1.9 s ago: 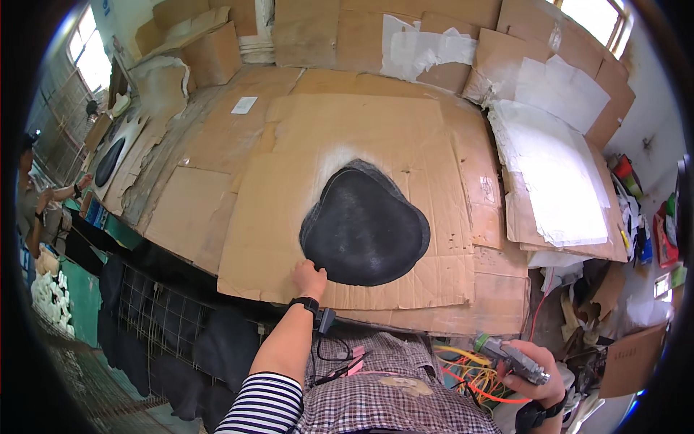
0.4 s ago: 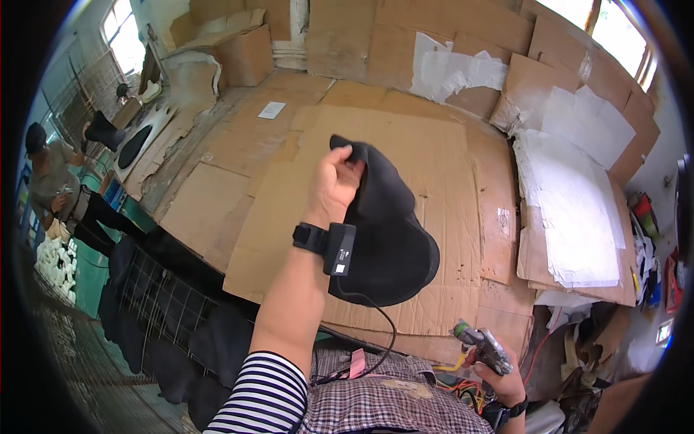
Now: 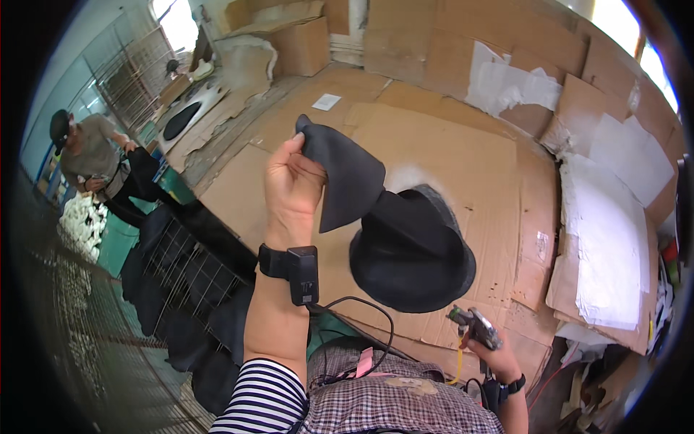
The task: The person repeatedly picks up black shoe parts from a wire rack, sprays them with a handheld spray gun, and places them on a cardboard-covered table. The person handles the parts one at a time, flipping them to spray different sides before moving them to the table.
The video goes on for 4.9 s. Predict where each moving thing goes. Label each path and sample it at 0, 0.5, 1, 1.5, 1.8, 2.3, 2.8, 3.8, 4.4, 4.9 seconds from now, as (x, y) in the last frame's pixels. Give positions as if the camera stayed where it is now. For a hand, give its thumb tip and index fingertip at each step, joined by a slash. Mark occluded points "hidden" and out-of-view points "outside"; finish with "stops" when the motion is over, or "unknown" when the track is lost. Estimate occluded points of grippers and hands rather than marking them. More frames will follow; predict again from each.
metal spray gun: (477, 328) (496, 302) stops
black rounded fabric piece: (345, 174) (287, 228) (185, 286) (185, 292) (161, 263) (201, 279) (203, 284) stops
black rounded fabric piece: (410, 244) (403, 261) (455, 268) (468, 305) (459, 297) (459, 306) (390, 334) (341, 323) (340, 303) (397, 251)
left hand: (300, 137)/(307, 126) (254, 223)/(275, 175) (149, 283)/(152, 244) (172, 279)/(169, 268) (157, 282)/(153, 278) (229, 299)/(237, 303) (211, 302)/(214, 304) (150, 377)/(140, 375) (135, 425)/outside (206, 382)/(181, 383)
right hand: (467, 343)/(470, 320) (439, 272)/(463, 244) (489, 270)/(487, 271) (500, 289)/(497, 292) (489, 282)/(497, 295) (479, 286)/(488, 294) (369, 344)/(370, 339) (324, 304)/(332, 307) (337, 259)/(342, 271) (440, 202)/(427, 210)

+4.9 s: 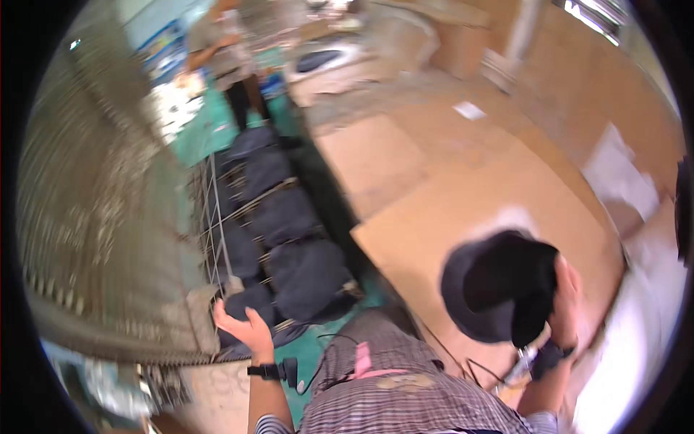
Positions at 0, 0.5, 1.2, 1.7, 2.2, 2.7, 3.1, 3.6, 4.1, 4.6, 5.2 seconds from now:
metal spray gun: (523, 361) (523, 361) (523, 361) (531, 368) (530, 429) outside outside outside outside outside outside
black rounded fabric piece: (512, 280) (544, 244) (496, 289) stops
wire grid rack shelf: (211, 244) (262, 225) stops
left hand: (248, 312)/(221, 303) (395, 285)/(393, 275) (473, 305)/(477, 281) (476, 292)/(482, 269) (405, 256)/(402, 241) (378, 254)/(375, 241) (372, 260)/(370, 247) (371, 267)/(369, 257) (393, 272)/(393, 263) (427, 283)/(429, 277) (434, 284)/(433, 281)
right hand: (561, 257)/(548, 259) (598, 262)/(584, 247) (512, 348)/(516, 347) (516, 377)/(542, 365) outside/(532, 418) outside outside outside outside outside outside

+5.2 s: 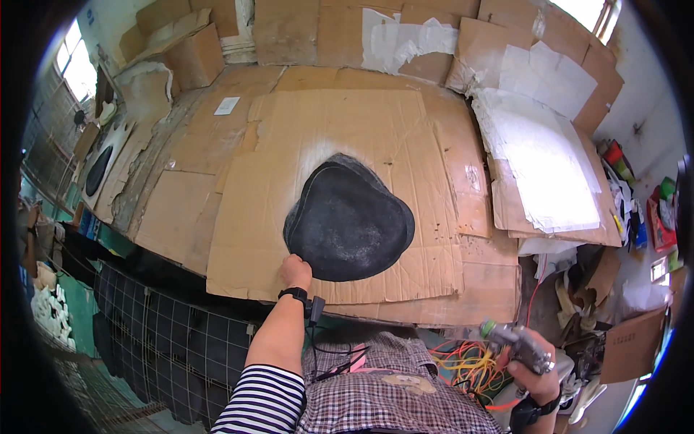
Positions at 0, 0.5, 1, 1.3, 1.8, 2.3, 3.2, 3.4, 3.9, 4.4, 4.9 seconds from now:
metal spray gun: (520, 346) (526, 329) (464, 313) (401, 305) (322, 322) (401, 305) (481, 364) (488, 339) (489, 358) (505, 312) (501, 324)
black rounded fabric piece: (349, 222) (349, 222) (316, 236) (220, 317) (210, 422) (215, 411) stops
left hand: (303, 265)/(301, 263) (307, 260)/(301, 256) (288, 243)/(281, 219) (213, 329)/(196, 303) outside (233, 406)/(227, 414) (253, 298)/(236, 289) (251, 304)/(235, 293) (260, 291)/(253, 283) (299, 274)/(297, 268) (305, 264)/(297, 260)
right hand: (510, 366)/(513, 333) (513, 347)/(516, 321) (457, 334)/(456, 308) (397, 332)/(387, 298) (325, 354)/(305, 326) (396, 333)/(384, 300) (470, 385)/(473, 349) (471, 364)/(479, 327) (475, 376)/(481, 335) (489, 334)/(494, 299) (488, 351)/(488, 319)

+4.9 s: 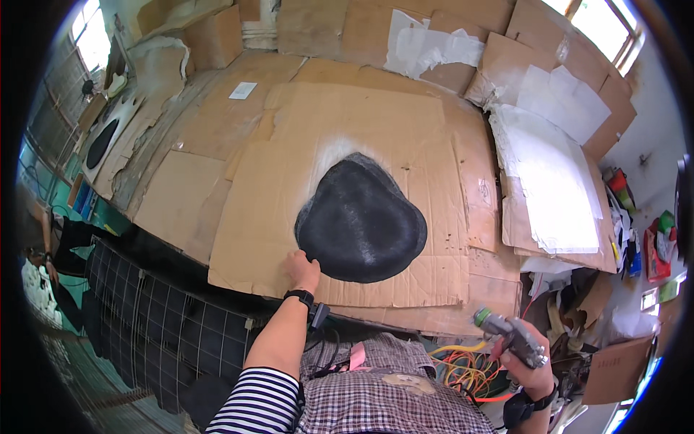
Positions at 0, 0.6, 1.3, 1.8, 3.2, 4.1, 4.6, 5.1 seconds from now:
metal spray gun: (513, 337) (530, 330) (515, 352) (500, 325) (389, 307) (373, 321) (321, 346) (319, 348)
black rounded fabric piece: (204, 398) (204, 398) (204, 398) (204, 398) (204, 398) (202, 412) (215, 409) (204, 415)
black rounded fabric piece: (361, 222) (361, 222) (361, 222) (358, 206) (219, 338) stops
left hand: (312, 261)/(304, 256) (312, 260)/(304, 257) (315, 256)/(313, 252) (319, 218)/(316, 200) (253, 372)/(253, 374) (244, 413)/(243, 420) outside (217, 429)/(214, 429)
right hand: (500, 362)/(502, 333) (517, 349)/(521, 320) (507, 367)/(508, 337) (490, 344)/(492, 314) (392, 331)/(385, 301) (374, 345)/(368, 314) (324, 366)/(317, 337) (320, 367)/(314, 337)

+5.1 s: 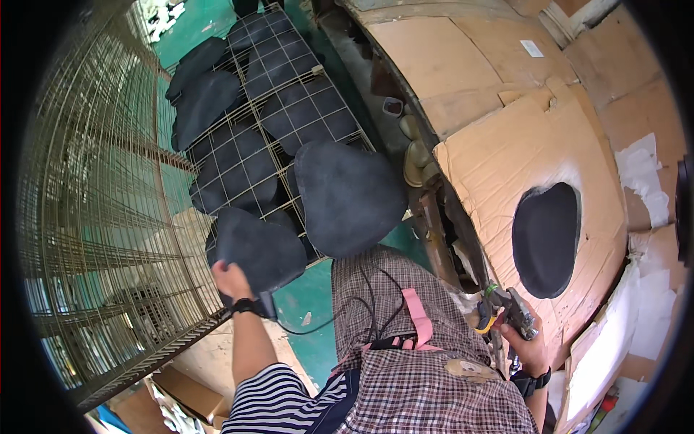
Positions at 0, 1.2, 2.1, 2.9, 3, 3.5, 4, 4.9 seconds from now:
metal spray gun: (512, 310) (566, 398) (572, 412) (578, 399) (583, 398) (576, 400) (570, 406) (571, 380)
black rounded fabric piece: (349, 197) (355, 192) (375, 205) stops
black rounded fabric piece: (544, 240) (544, 240) (544, 240) (544, 240) (544, 240) (544, 240) (546, 236) (593, 220)
left hand: (233, 264)/(229, 260) (316, 188)/(298, 180) (428, 191)/(422, 173) (478, 220)/(479, 216) (486, 220)/(486, 215) (501, 224)/(498, 213) (506, 221)/(505, 219) (596, 198)/(598, 186)
right hand: (502, 327)/(508, 297) (558, 402)/(568, 386) (568, 414)/(574, 400) (574, 402)/(579, 389) (578, 402)/(584, 386) (564, 408)/(574, 391) (564, 412)/(573, 396) (563, 388)/(569, 372)

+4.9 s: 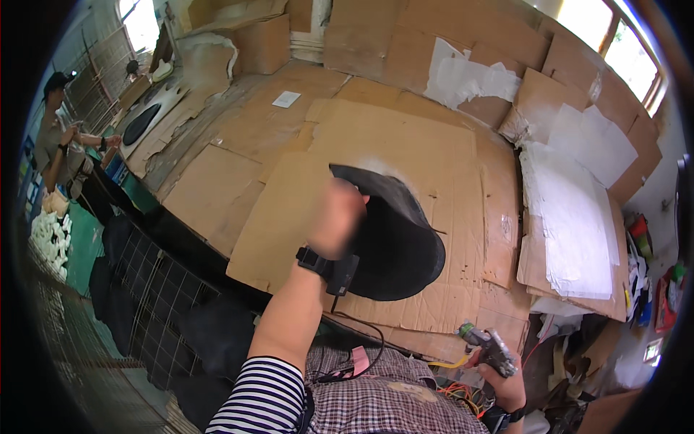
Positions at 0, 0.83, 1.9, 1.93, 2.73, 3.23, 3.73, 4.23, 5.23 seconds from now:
metal spray gun: (490, 348) (376, 322) (445, 334) (456, 338) (486, 391) (516, 370) (492, 342) (512, 344) (502, 359)
black rounded fabric piece: (382, 201) (174, 287) (152, 350) stops
left hand: (351, 190)/(347, 177) (138, 297)/(129, 278) (204, 303)/(196, 302) (204, 299)/(196, 297) (277, 276)/(270, 266) (272, 283)/(265, 275) (307, 288)/(301, 279) (316, 285)/(313, 277) (333, 269)/(328, 264)
right hand: (479, 366)/(482, 342) (374, 345)/(370, 316) (429, 357)/(435, 328) (441, 359)/(450, 330) (472, 406)/(480, 375) (503, 379)/(516, 353) (474, 359)/(485, 331) (498, 358)/(508, 331) (489, 376)/(498, 345)

